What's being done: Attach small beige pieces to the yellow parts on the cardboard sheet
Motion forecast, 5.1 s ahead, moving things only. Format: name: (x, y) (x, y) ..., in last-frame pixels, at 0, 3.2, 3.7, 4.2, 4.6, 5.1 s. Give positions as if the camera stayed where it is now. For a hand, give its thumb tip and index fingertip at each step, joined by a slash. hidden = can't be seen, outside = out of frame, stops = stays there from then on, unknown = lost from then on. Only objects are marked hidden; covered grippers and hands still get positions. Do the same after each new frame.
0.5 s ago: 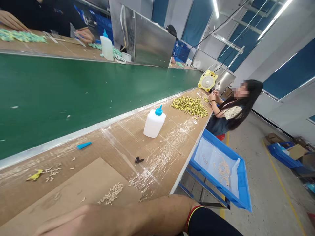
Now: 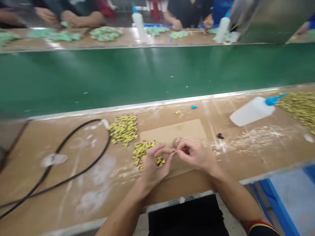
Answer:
small yellow and black part: (175, 152) hidden hidden hidden hidden (164, 154)
right hand: (176, 152)/(178, 155) (189, 137)/(187, 137) (184, 143)/(186, 143) (171, 166)/(174, 166) (178, 155)/(178, 153) (175, 152)/(172, 154)

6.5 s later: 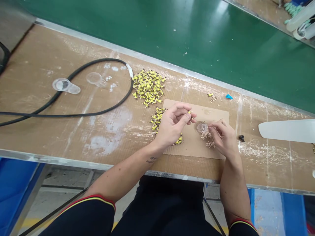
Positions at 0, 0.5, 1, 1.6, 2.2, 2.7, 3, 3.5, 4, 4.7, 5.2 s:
small yellow and black part: (190, 112) (190, 114) (195, 119) (205, 132) (210, 136) (211, 136) (209, 137) (208, 138) (205, 140) hidden hidden
tiny beige piece: (208, 127) (208, 127) (209, 126) (218, 135) (215, 137) hidden hidden hidden hidden hidden hidden
left hand: (196, 114)/(190, 111) (197, 116)/(192, 113) (201, 120)/(195, 117) (211, 136)/(202, 131) (212, 138)/(212, 135) (212, 138)/(211, 138) (210, 138)/(211, 138) (203, 140)/(213, 138) (201, 142)/(201, 137) (147, 85)/(149, 82) (178, 120)/(178, 122)
right hand: (210, 127)/(207, 129) (209, 127)/(207, 128) (210, 126)/(208, 129) (218, 134)/(217, 137) (216, 137)/(214, 140) (211, 137)/(211, 140) (209, 137)/(209, 139) (207, 140)/(209, 141) (207, 140)/(207, 142) (240, 129)/(234, 131) (216, 138)/(214, 140)

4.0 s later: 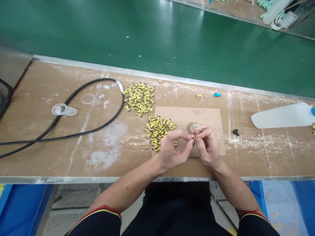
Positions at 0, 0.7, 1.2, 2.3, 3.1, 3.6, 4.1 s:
small yellow and black part: hidden hidden hidden (176, 121) (177, 119) (185, 130) (193, 141)
tiny beige piece: hidden hidden hidden hidden (215, 131) (208, 136) (200, 142)
left hand: (191, 142)/(188, 137) (134, 97)/(135, 95) (171, 124)/(171, 126) (174, 122)/(175, 123) (173, 124)/(181, 127) (191, 141)/(198, 142) (201, 145)/(202, 144)
right hand: (196, 139)/(196, 141) (227, 123)/(224, 126) (210, 135)/(209, 138) (211, 134)/(210, 137) (217, 130)/(215, 132) (211, 137)/(207, 139) (200, 143)/(198, 144)

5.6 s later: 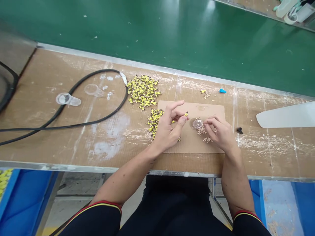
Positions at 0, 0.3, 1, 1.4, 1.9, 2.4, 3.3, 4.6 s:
small yellow and black part: (187, 114) (188, 116) (190, 121) (198, 127) (200, 131) (201, 130) hidden (200, 131)
tiny beige piece: (203, 123) (203, 123) (207, 123) (210, 128) (204, 131) hidden hidden hidden
left hand: (186, 118)/(186, 103) (188, 118)/(191, 113) (197, 125)/(189, 120) (202, 131)/(197, 126) (204, 132)/(201, 131) (204, 133)/(202, 131) (197, 132)/(202, 135) (201, 132)/(200, 124)
right hand: (205, 124)/(203, 125) (204, 124)/(202, 125) (208, 123)/(206, 125) (209, 127)/(208, 130) (206, 131)/(205, 133) (203, 131)/(202, 133) (200, 130)/(200, 134) (200, 131)/(201, 136)

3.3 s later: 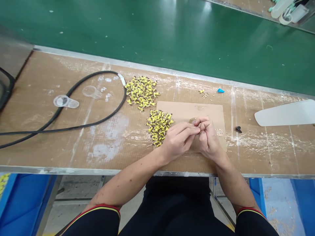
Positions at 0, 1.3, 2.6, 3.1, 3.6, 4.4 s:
small yellow and black part: hidden (198, 131) (176, 110) hidden hidden hidden
left hand: (196, 132)/(201, 135) (199, 132)/(199, 124) (174, 112)/(173, 107) (145, 96)/(145, 90) (173, 122)/(177, 119) (171, 118)/(172, 120)
right hand: (199, 131)/(199, 134) (199, 131)/(200, 136) (212, 126)/(210, 124) (225, 122)/(224, 124) (211, 122)/(207, 120) (218, 117)/(217, 115)

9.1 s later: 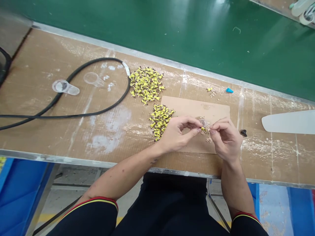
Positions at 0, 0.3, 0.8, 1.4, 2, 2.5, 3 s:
left hand: (202, 130)/(203, 129) (202, 132)/(204, 133) (204, 133)/(205, 134) (202, 132)/(205, 132) (203, 132)/(206, 132) (202, 131)/(207, 134) (202, 133)/(206, 135)
right hand: (209, 129)/(208, 131) (208, 131)/(206, 134) (207, 131)/(205, 134) (206, 131)/(204, 132) (204, 131)/(204, 133) (204, 132)/(205, 135) (204, 133)/(205, 138)

